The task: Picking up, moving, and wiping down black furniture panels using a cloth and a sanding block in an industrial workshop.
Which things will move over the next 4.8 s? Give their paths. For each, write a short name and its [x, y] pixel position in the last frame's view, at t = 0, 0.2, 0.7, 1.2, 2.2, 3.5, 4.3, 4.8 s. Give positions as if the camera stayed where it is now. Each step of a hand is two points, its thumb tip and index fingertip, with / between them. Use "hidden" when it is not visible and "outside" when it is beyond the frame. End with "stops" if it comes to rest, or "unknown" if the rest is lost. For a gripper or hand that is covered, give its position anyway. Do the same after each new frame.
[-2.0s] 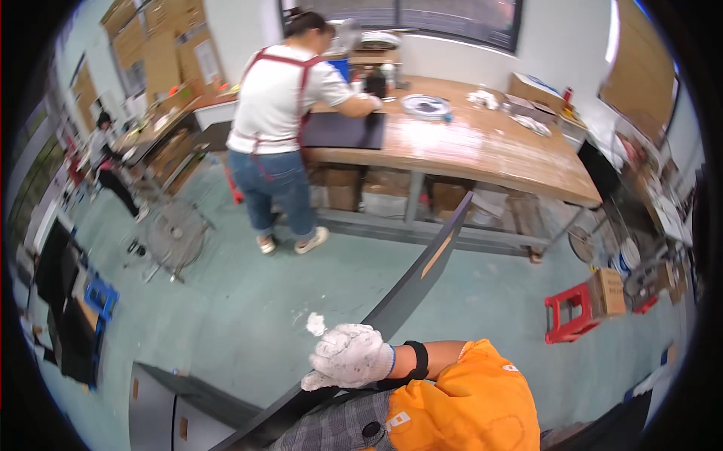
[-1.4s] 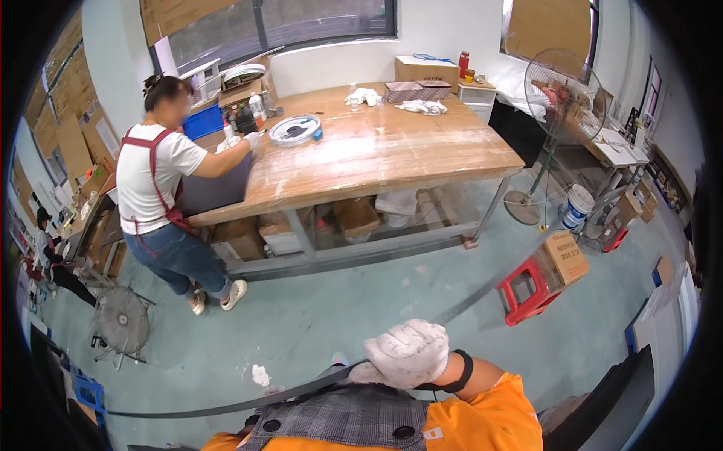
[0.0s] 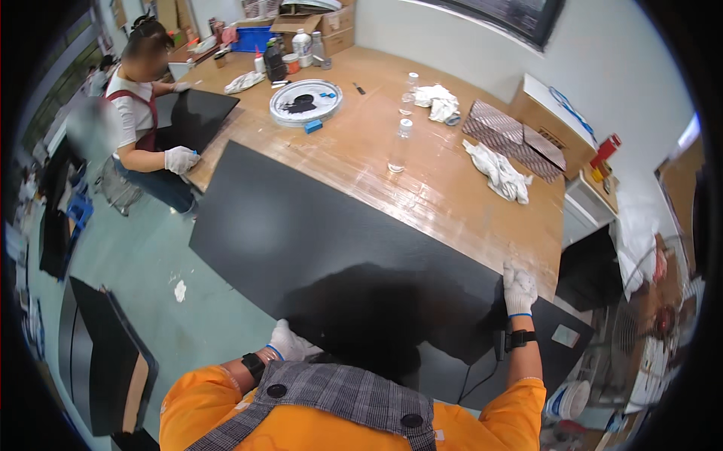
long black furniture panel with rectangular cutout: [361, 276] [377, 275] [382, 275] [384, 276] [404, 269] stops
white wiping cloth: [499, 173] [499, 173] [499, 173] [499, 173] [493, 165] [522, 301] [324, 268] [372, 297]
left hand: [292, 315]/[315, 317] [323, 313]/[335, 329] [356, 314]/[360, 334] [322, 246]/[324, 265] [304, 217]/[301, 197] [295, 205]/[294, 191] [318, 269]/[330, 253] [292, 258]/[304, 267]
right hand: [504, 266]/[511, 281] [513, 260]/[519, 275] [515, 231]/[518, 236] [368, 215]/[387, 196] [499, 191]/[522, 186] [526, 346]/[537, 341] [335, 260]/[350, 244] [403, 279]/[430, 266]

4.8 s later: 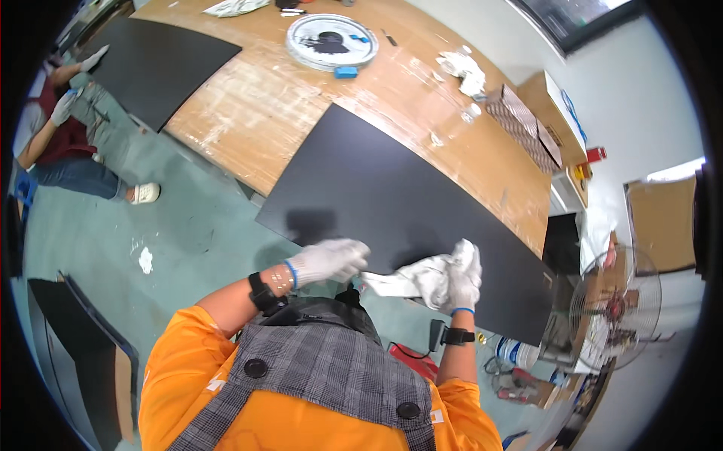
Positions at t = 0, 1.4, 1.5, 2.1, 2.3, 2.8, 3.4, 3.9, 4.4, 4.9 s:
white wiping cloth: [427, 278] [380, 240] [369, 245] [446, 276] [386, 236] [520, 257] [521, 281] stops
left hand: [358, 247]/[360, 252] [251, 222]/[258, 225] [258, 219]/[264, 222] [299, 211]/[301, 215] [313, 214]/[312, 218] [419, 236]/[413, 231] [481, 233]/[480, 230] [483, 228]/[483, 224] stops
right hand: [449, 259]/[469, 247] [366, 238]/[375, 226] [358, 240]/[367, 226] [429, 267]/[436, 262] [353, 234]/[365, 205] [507, 242]/[516, 237] [504, 273]/[519, 265] stops

